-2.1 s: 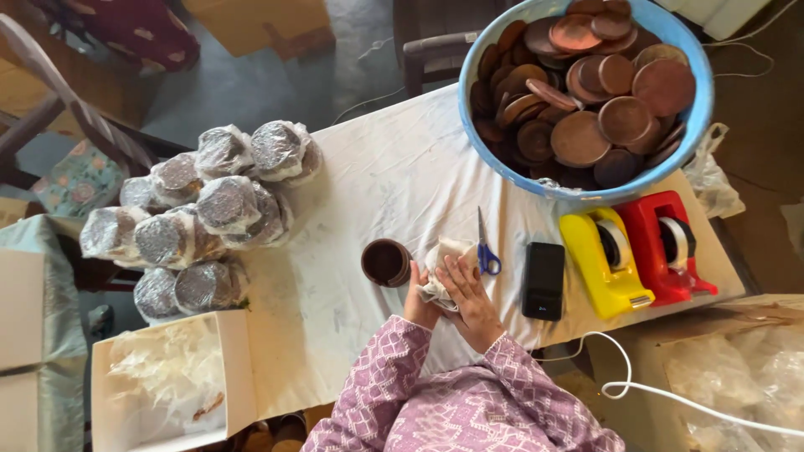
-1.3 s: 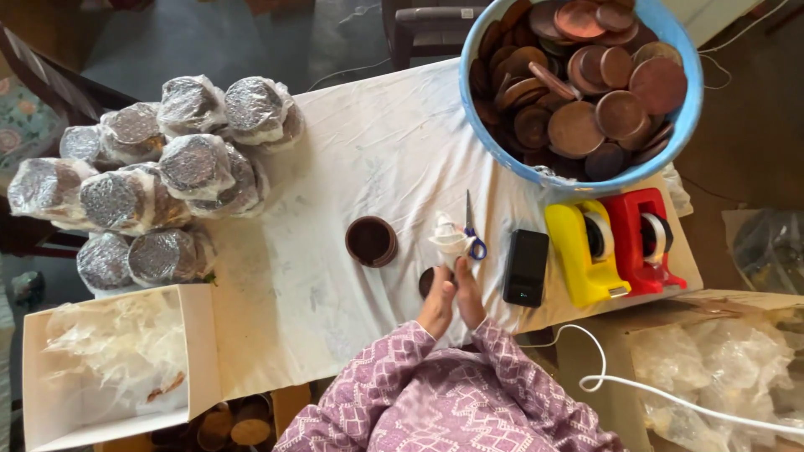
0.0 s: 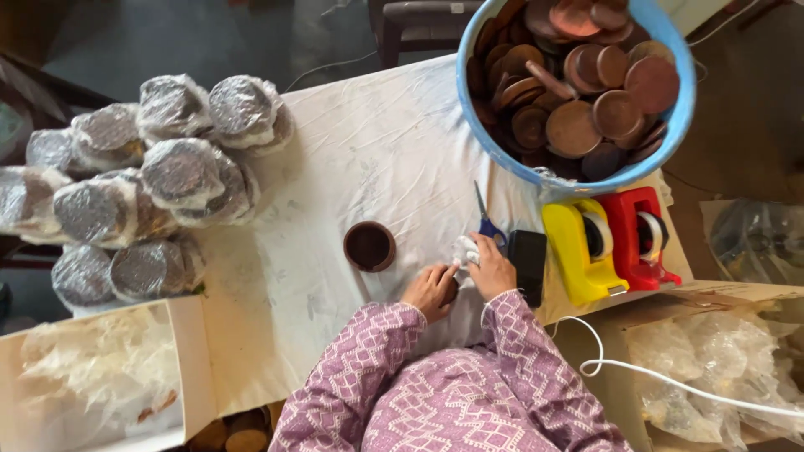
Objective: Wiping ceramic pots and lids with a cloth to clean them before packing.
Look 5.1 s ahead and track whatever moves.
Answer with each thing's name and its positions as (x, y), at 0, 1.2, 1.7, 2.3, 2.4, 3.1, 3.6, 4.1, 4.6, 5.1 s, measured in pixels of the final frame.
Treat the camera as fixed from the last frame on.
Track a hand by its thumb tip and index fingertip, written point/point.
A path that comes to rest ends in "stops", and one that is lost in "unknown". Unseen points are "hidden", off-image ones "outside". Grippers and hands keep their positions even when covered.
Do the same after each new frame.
white wiping cloth: (465, 254) (313, 318) (318, 314) stops
small reddish-brown clay lid: (447, 289) (420, 256) (420, 256) (420, 256) hidden hidden hidden hidden hidden hidden
small dark brown clay lid: hidden (535, 141) (522, 139) (421, 251) (417, 257) (421, 255) (421, 255) hidden hidden hidden
small brown clay lid: hidden hidden hidden hidden hidden (517, 134) (445, 222) (413, 257) (418, 252) (419, 253)
left hand: (448, 304)/(455, 262) (319, 304)/(314, 303) (321, 293)/(318, 297) stops
right hand: (470, 263)/(471, 234) (529, 164)/(536, 127) (522, 158)/(522, 139) (445, 252)/(425, 234) (427, 277)/(414, 250) (518, 153)/(517, 133) (465, 225)/(464, 214) (420, 289)/(394, 240) (427, 272)/(406, 242) (428, 274)/(407, 246)

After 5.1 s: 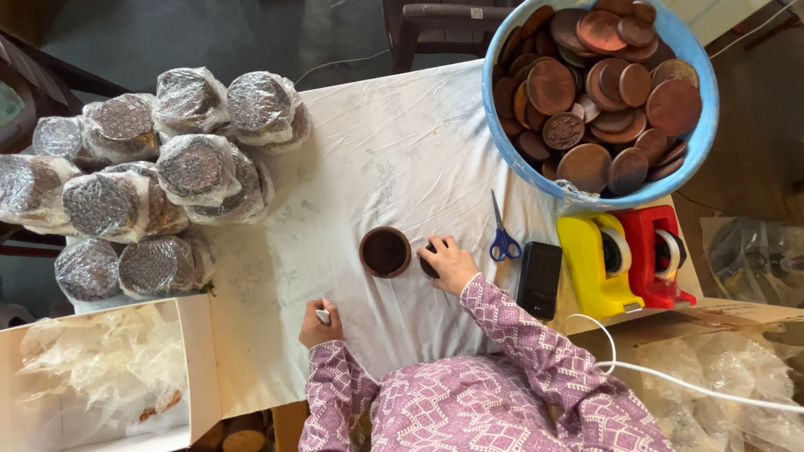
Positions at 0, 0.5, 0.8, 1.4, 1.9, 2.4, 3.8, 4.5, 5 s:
small ringed brown clay lid: (533, 144) (533, 144) (535, 145) (434, 236) (429, 249) (429, 249) hidden hidden hidden
small patterned clay lid: (563, 131) (563, 131) (563, 131) (563, 131) (563, 131) (537, 123) (425, 250) (446, 248) (446, 248)
large tan clay lid: (584, 168) (584, 168) (584, 168) (584, 168) (584, 168) (584, 168) (584, 168) (576, 178) (647, 86)
right hand: (438, 281)/(419, 251) (436, 245)/(437, 196) (532, 154)/(538, 129) (448, 228)/(449, 221) (531, 150)/(548, 120) (533, 141)/(535, 134) (427, 265)/(416, 232) (589, 174)/(597, 164) (573, 182)/(570, 164)

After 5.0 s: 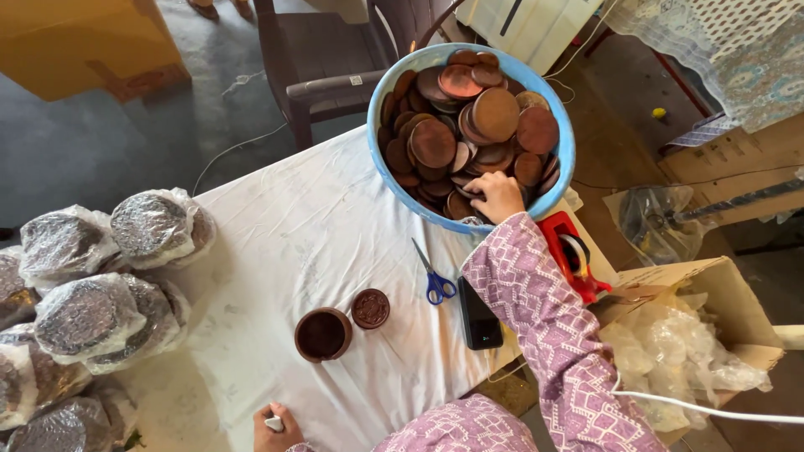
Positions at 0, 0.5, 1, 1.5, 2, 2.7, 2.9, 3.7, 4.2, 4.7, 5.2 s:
smooth brown clay lid: hidden hidden hidden hidden hidden (533, 198) (516, 195) (375, 299) (370, 302) (365, 302) (376, 299)
right hand: (473, 203)/(465, 188) (465, 187)/(463, 162) (549, 169)/(551, 158) (544, 164)/(556, 152) (545, 169)/(545, 160) (541, 207)/(533, 196) (523, 202)/(516, 191) (382, 298)/(376, 263) (381, 326)/(353, 294) (379, 323)/(348, 295) (454, 166)/(447, 145)

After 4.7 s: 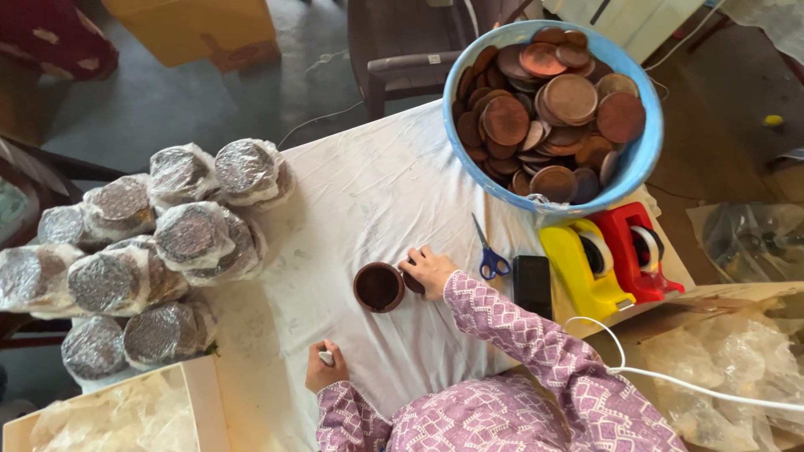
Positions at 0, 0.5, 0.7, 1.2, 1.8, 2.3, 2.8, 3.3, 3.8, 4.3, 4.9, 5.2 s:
rimmed brown clay lid: hidden hidden hidden hidden hidden hidden (628, 166) (663, 147) (619, 156) (419, 270) (414, 277) (423, 275)
right hand: (426, 296)/(401, 264) (523, 156)/(519, 134) (533, 172)/(524, 146) (555, 137)/(555, 127) (531, 173)/(544, 148) (529, 176)/(539, 158) (629, 158)/(637, 145) (661, 139)/(696, 118) (610, 159)/(622, 140) (424, 283)/(410, 255) (428, 299)/(393, 264) (429, 293)/(415, 240)

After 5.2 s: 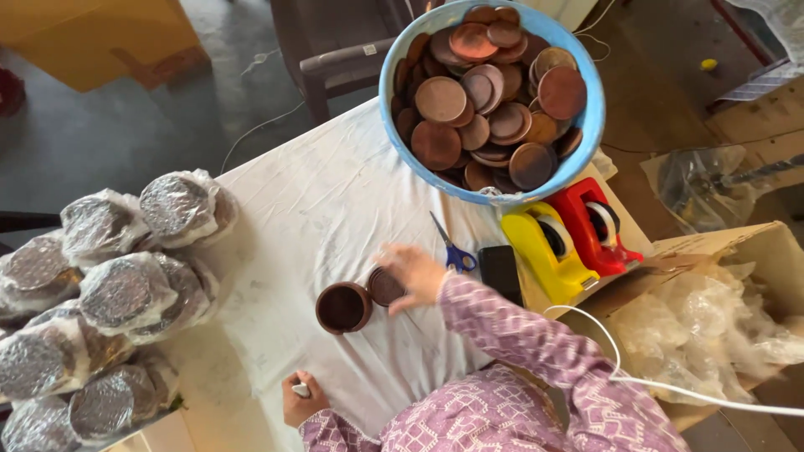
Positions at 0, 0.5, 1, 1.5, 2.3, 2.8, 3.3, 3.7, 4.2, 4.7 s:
round brown clay lid: hidden hidden hidden hidden hidden hidden (487, 129) (484, 151) (381, 301) (376, 306)
right hand: (395, 306)/(371, 255) (525, 170)/(544, 162) (503, 150)/(503, 121) (512, 73)/(514, 69) (470, 92)/(484, 77) (471, 142)/(482, 125) (478, 138)/(482, 116) (479, 157)/(492, 129) (384, 297)/(374, 261) (396, 331)/(352, 276)

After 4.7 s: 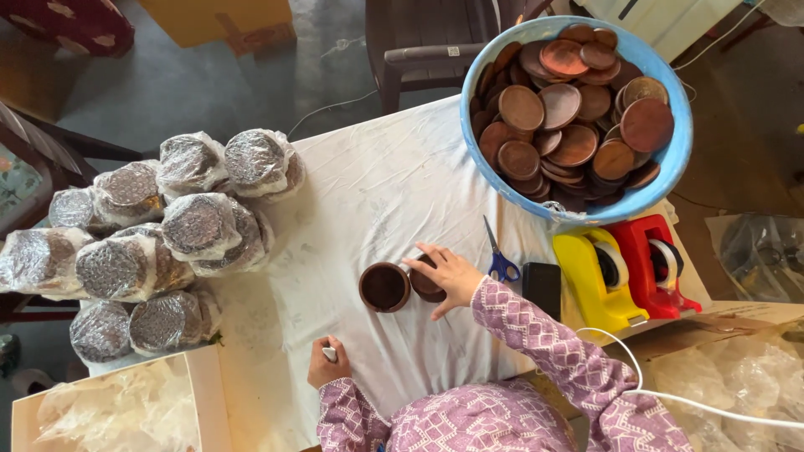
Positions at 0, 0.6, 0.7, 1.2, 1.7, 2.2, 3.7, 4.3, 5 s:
white wiping cloth: (329, 353) (330, 354) (330, 353) (331, 351) (325, 354) (446, 318) (415, 299) (418, 298) (487, 285)
left hand: (331, 336)/(331, 342) (331, 336)/(331, 342) (331, 336)/(331, 342) (332, 334)/(331, 340) (328, 336)/(328, 342) (456, 324)/(443, 291) (392, 298)/(391, 288) (412, 310)/(394, 285) (449, 301)/(445, 261)
right hand: (432, 318)/(402, 256) (433, 309)/(405, 264) (431, 301)/(409, 264) (445, 262)/(446, 250) (475, 251)/(465, 247) (454, 301)/(444, 282) (429, 315)/(426, 284) (435, 288)/(428, 282) (503, 280)/(504, 268)

